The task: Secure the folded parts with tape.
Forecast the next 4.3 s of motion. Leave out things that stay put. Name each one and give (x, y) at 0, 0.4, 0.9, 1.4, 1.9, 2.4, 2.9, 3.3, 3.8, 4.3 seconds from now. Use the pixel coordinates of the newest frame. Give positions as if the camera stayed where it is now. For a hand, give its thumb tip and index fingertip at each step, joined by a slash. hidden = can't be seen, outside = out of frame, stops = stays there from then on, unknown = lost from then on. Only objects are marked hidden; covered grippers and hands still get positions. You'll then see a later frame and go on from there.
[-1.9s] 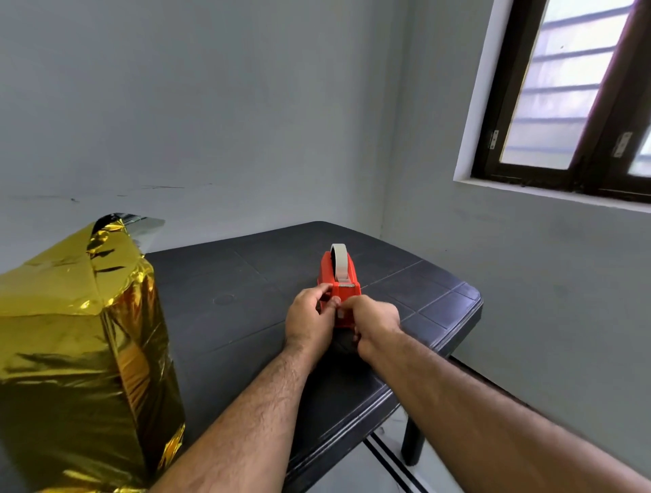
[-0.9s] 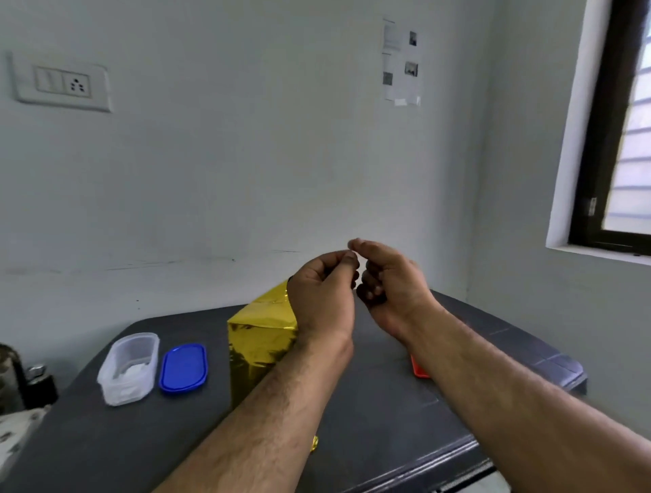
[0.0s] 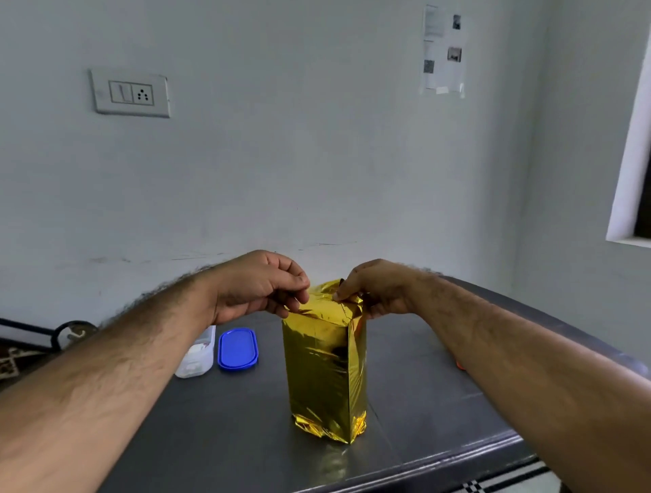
left hand: (303, 286)/(306, 292) (321, 289)/(325, 293) (311, 284)/(319, 290) (318, 291)/(319, 293) (322, 309)/(315, 302) (326, 300)/(306, 287) (324, 304)/(284, 293) (353, 323)/(328, 305) (320, 322)/(311, 281) (305, 288)/(297, 278)
right hand: (338, 304)/(344, 294) (353, 307)/(352, 305) (337, 305)/(346, 307) (343, 309)/(348, 311) (340, 310)/(346, 313) (339, 310)/(347, 312) (338, 310)/(346, 311) (345, 307)/(349, 309) (333, 264)/(349, 272) (327, 276)/(338, 285)

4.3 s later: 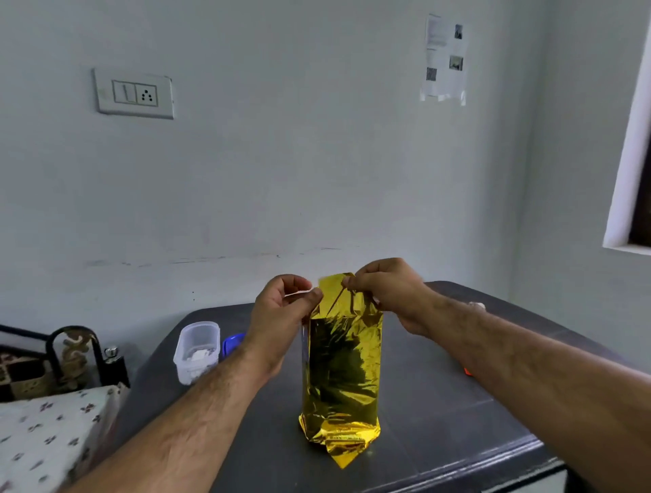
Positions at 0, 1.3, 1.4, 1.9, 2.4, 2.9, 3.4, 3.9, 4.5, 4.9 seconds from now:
box wrapped in gold foil: (343, 366) (355, 374) (360, 378) (372, 389) (325, 363) (330, 369) (328, 366) (327, 366) (327, 369) (329, 376)
left hand: (320, 294)/(311, 284) (348, 315)/(329, 290) (364, 329)/(338, 293) (402, 357)/(351, 285) (360, 321)/(297, 282) (317, 289)/(300, 260) (325, 287)/(303, 245) (324, 286)/(298, 243) (328, 290)/(308, 228) (327, 302)/(321, 234)
right hand: (342, 283)/(353, 292) (348, 278)/(348, 269) (344, 278)/(362, 270) (412, 248)/(368, 251) (346, 269)/(338, 287) (344, 300)/(349, 288) (338, 288)/(346, 278) (332, 291)/(331, 286) (328, 285)/(328, 278) (337, 299)/(331, 290)

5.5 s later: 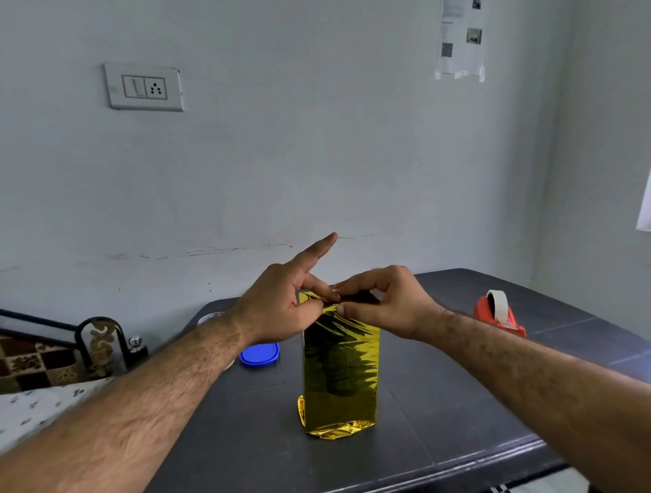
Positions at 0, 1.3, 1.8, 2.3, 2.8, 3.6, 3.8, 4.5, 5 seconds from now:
piece of clear tape: hidden hidden hidden hidden hidden (511, 331) (510, 334) (508, 338) (453, 309)
left hand: (322, 301)/(337, 231) (338, 316)/(323, 268) (339, 319)/(338, 289) (338, 321)/(328, 285) stops
right hand: (342, 306)/(336, 289) (385, 276)/(380, 272) (514, 316)/(521, 333) (513, 325)/(515, 325) (507, 314)/(511, 310) (518, 328)/(522, 336) (516, 324)/(523, 339) (510, 333)/(523, 346) (457, 311)/(462, 319)

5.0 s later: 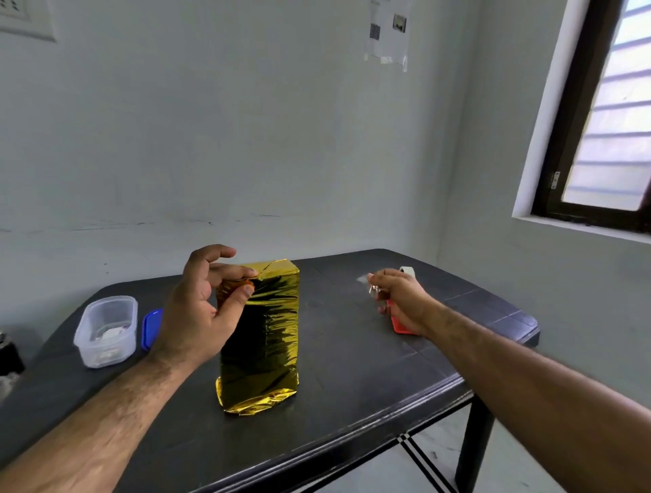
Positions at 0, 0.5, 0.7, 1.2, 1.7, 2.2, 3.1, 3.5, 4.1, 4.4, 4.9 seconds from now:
box wrapped in gold foil: (260, 337) (253, 335) (251, 337) (251, 337) (253, 338) (250, 338) (252, 338) (255, 339) (252, 342) (252, 333) (246, 324)
piece of clear tape: (364, 280) (255, 243) (246, 262) hidden hidden hidden hidden hidden hidden hidden hidden
left hand: (250, 292)/(232, 252) (236, 286)/(221, 245) (239, 285)/(226, 245) (247, 242)/(212, 215) (229, 238)/(195, 201) (235, 263)/(225, 256) (242, 277)/(232, 271) (243, 281)/(222, 252) (240, 283)/(245, 250) (249, 285)/(237, 233) (220, 253)/(205, 220)
right hand: (367, 282)/(371, 289) (274, 241)/(271, 238) (265, 278)/(262, 255) (267, 281)/(263, 261) (267, 285)/(249, 241) (278, 289)/(255, 269) (266, 285)/(269, 262) (266, 285)/(265, 265) (258, 282)/(246, 251) (262, 274)/(257, 252) (246, 313)/(267, 296)

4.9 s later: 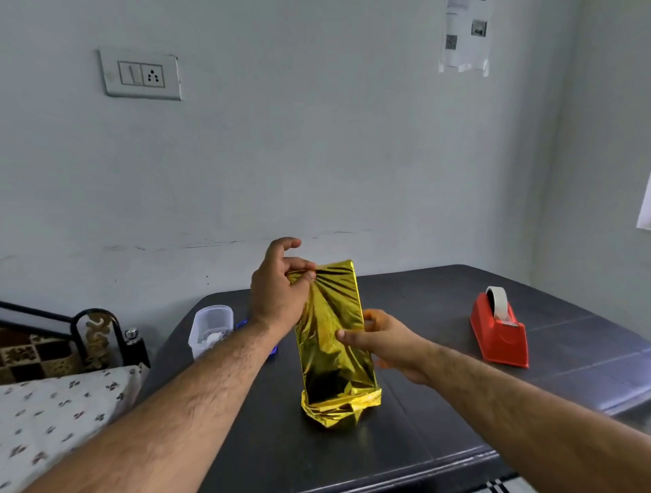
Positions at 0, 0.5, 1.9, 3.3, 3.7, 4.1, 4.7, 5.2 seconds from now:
box wrapped in gold foil: (335, 343) (380, 334) (328, 313) (325, 303) (310, 301) (321, 298) stops
left hand: (312, 274)/(300, 244) (324, 337)/(297, 266) (297, 264)/(288, 253) (306, 237)/(308, 247) (284, 223)/(281, 222) (284, 231)/(277, 229) (301, 218)/(296, 209) (349, 248)/(331, 234)
right hand: (336, 332)/(352, 315) (364, 324)/(349, 297) (353, 249)/(344, 258) (326, 229)/(319, 236) (326, 234)/(311, 244) (341, 218)/(321, 229) (345, 213)/(320, 236) (332, 287)/(325, 224)

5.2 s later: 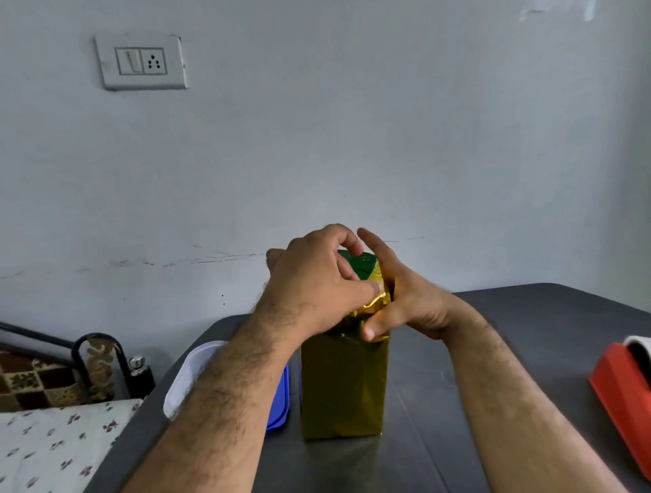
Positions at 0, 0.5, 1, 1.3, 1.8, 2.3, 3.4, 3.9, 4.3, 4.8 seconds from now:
box wrapped in gold foil: (345, 351) (340, 345) (341, 344) (339, 344) (340, 344) (341, 347) (322, 335) stops
left hand: (393, 278)/(362, 252) (343, 219)/(330, 197) (341, 276)/(337, 231) (285, 255)/(259, 230) (286, 273)/(286, 260) (278, 271)/(283, 266) (567, 374)/(578, 383) outside outside outside
right hand: (365, 342)/(356, 235) (350, 327)/(353, 233) (364, 245)/(371, 220) (392, 258)/(388, 264) (382, 249)/(350, 267) (371, 292)/(372, 293) outside/(638, 362) outside outside outside

